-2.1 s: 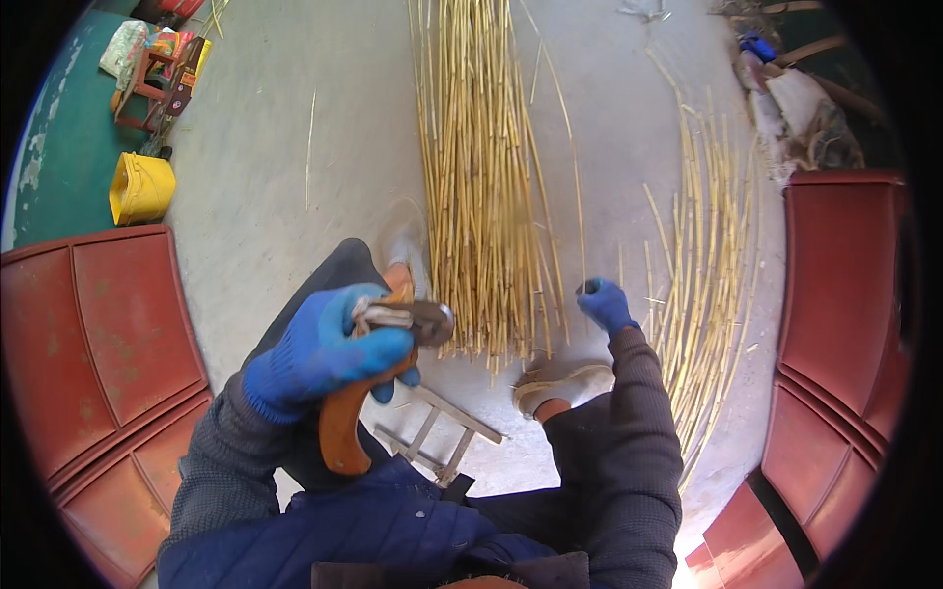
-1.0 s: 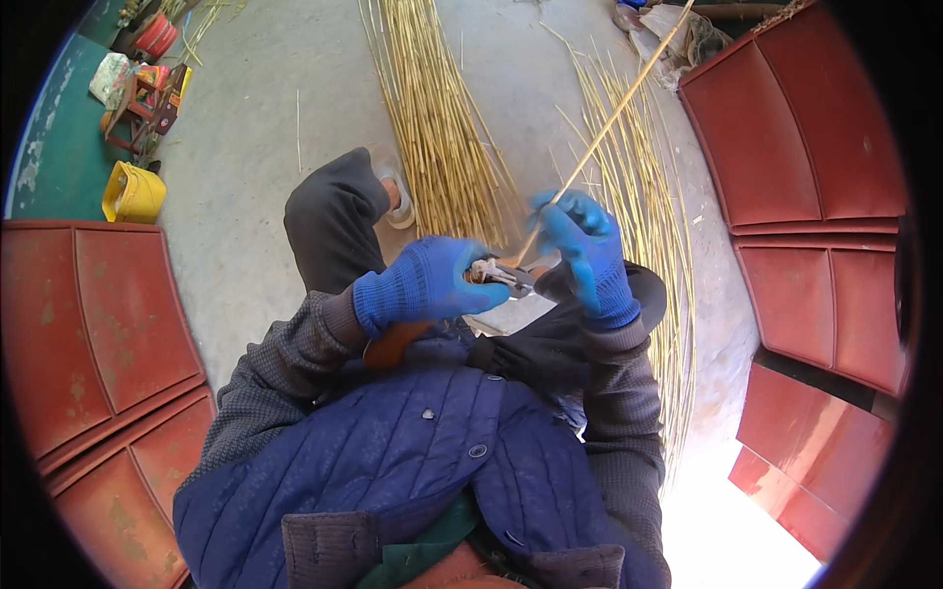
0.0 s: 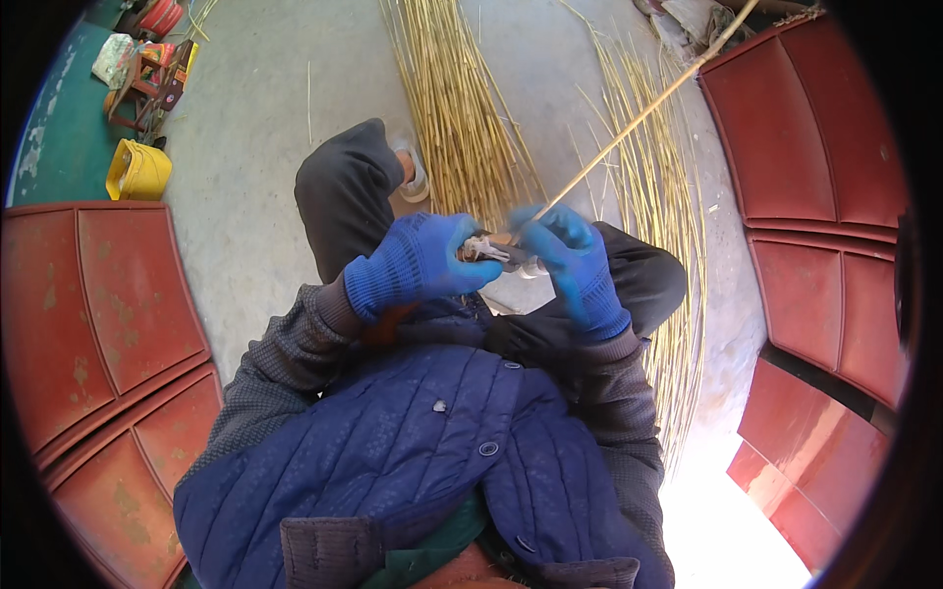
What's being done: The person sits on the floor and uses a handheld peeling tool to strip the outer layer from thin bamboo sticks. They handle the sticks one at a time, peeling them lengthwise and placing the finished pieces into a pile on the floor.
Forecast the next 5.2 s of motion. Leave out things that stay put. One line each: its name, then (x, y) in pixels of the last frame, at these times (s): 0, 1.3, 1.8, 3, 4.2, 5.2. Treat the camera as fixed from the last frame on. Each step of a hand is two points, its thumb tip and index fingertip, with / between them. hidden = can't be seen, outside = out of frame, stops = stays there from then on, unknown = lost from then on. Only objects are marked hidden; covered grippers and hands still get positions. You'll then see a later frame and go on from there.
wooden-handled peeling tool: (435, 275) (421, 281) (446, 279) (448, 291) (457, 290) (436, 246)
thin bamboo stick: (641, 118) (661, 156) (664, 147) (627, 143) (669, 167) (543, 89)
left hand: (489, 270)/(468, 246) (465, 286)/(455, 260) (471, 294)/(462, 262) (470, 308)/(462, 276) (476, 305)/(464, 276) (477, 238)/(458, 213)
right hand: (531, 225)/(518, 213) (562, 211)/(545, 207) (510, 255)/(500, 242) (555, 209)/(548, 207) (526, 257)/(524, 256) (497, 248)/(504, 229)

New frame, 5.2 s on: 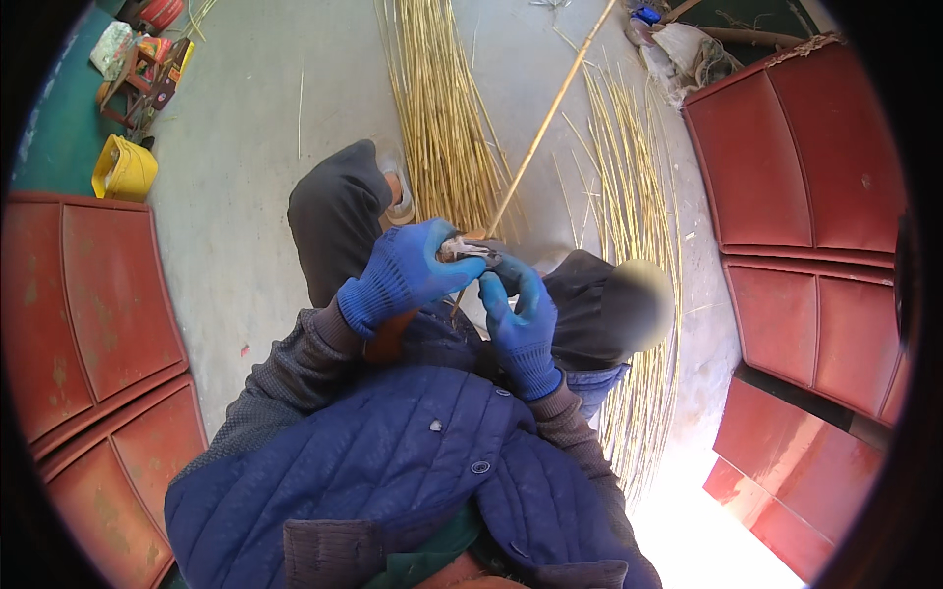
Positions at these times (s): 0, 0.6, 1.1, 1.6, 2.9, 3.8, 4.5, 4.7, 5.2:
wooden-handled peeling tool: (430, 275) (394, 185) (423, 153) (409, 150) (272, 114) (238, 85) (412, 145) (401, 164) (514, 246)
thin bamboo stick: (542, 128) (438, 159) (480, 158) (462, 160) (423, 192) (559, 255) hidden hidden hidden
left hand: (470, 269)/(452, 243) (421, 106)/(428, 111) (458, 62)/(459, 69) (406, 65)/(419, 73) (273, 48)/(288, 51) (249, 33)/(268, 33) (461, 106)/(461, 109) (451, 129)/(452, 129) (563, 238)/(548, 225)
right hand: (489, 280)/(496, 261) (447, 279)/(448, 270) (485, 230)/(482, 200) (493, 255)/(489, 235) (532, 336)/(525, 321) (609, 400)/(613, 380) (644, 459)/(652, 449) (629, 463)/(637, 456) (626, 271)/(639, 238)

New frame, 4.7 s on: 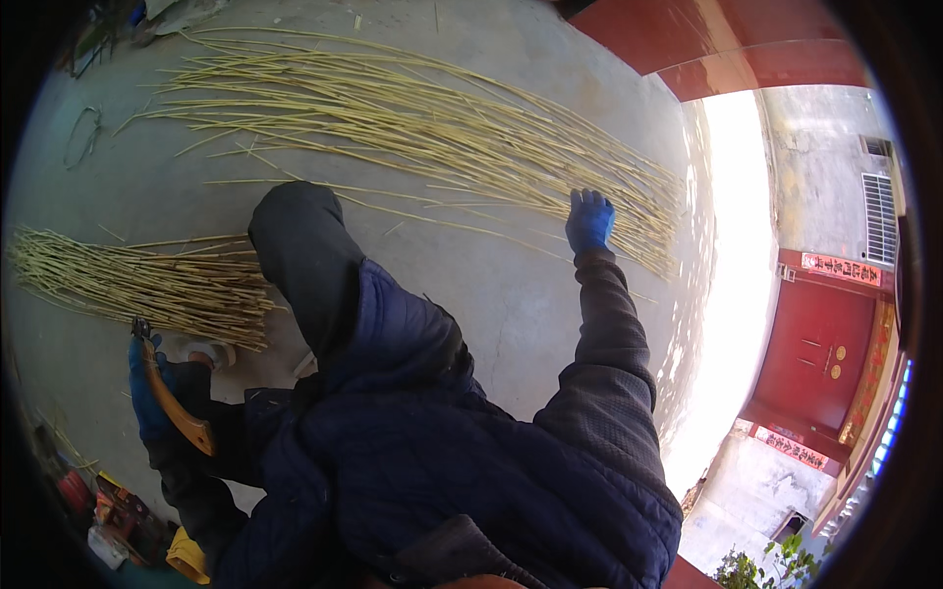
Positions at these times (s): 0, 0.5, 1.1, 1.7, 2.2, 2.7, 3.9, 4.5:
wooden-handled peeling tool: (161, 390) (189, 370) (186, 384) (108, 410) (121, 411) (132, 413) (227, 447) (232, 449)
thin bamboo stick: hidden hidden hidden hidden hidden (131, 259) (79, 302) (93, 308)
left hand: (134, 346)/(141, 330) (179, 325)/(181, 317) (174, 346)/(181, 343) (83, 396)/(109, 383) (108, 401)/(129, 399) (98, 381)/(115, 371) (221, 420)/(211, 407) (227, 419)/(217, 413)
right hand: (576, 206)/(574, 191) (200, 274)/(183, 230) (168, 328)/(171, 326) (227, 304)/(228, 298) (225, 296)/(229, 285) (199, 271)/(209, 265) (132, 353)/(132, 350) (179, 390)/(180, 387)

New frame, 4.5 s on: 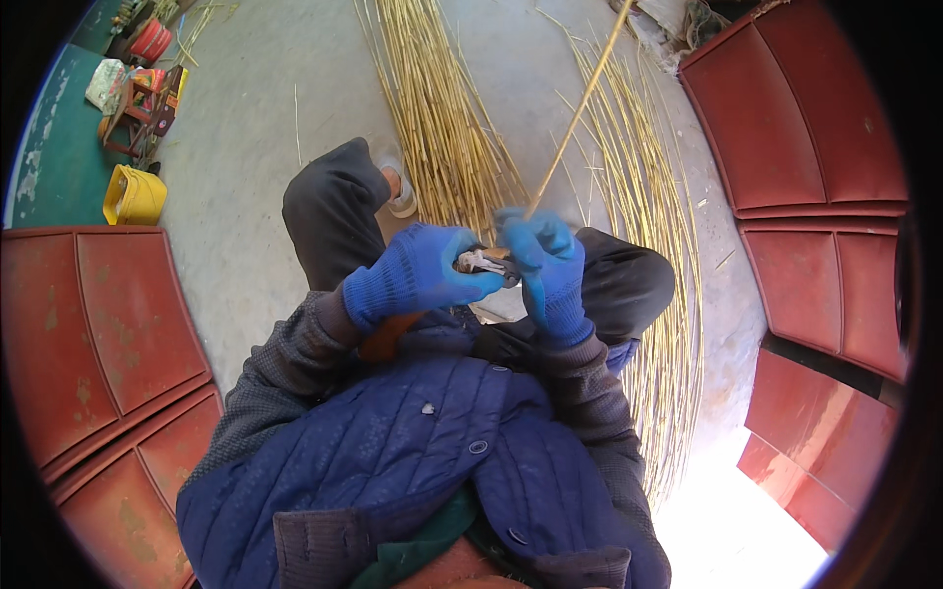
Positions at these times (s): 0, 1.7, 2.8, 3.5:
wooden-handled peeling tool: (435, 290) (417, 298) (413, 325) (412, 315)
thin bamboo stick: (579, 110) (530, 123) (602, 130) (618, 131)
left hand: (487, 284)/(470, 264) (479, 271)/(468, 266) (472, 319)/(462, 314) (460, 294)/(453, 286)
right hand: (511, 226)/(506, 223) (520, 157)/(493, 173) (590, 134)/(564, 146) (584, 159)/(556, 166)

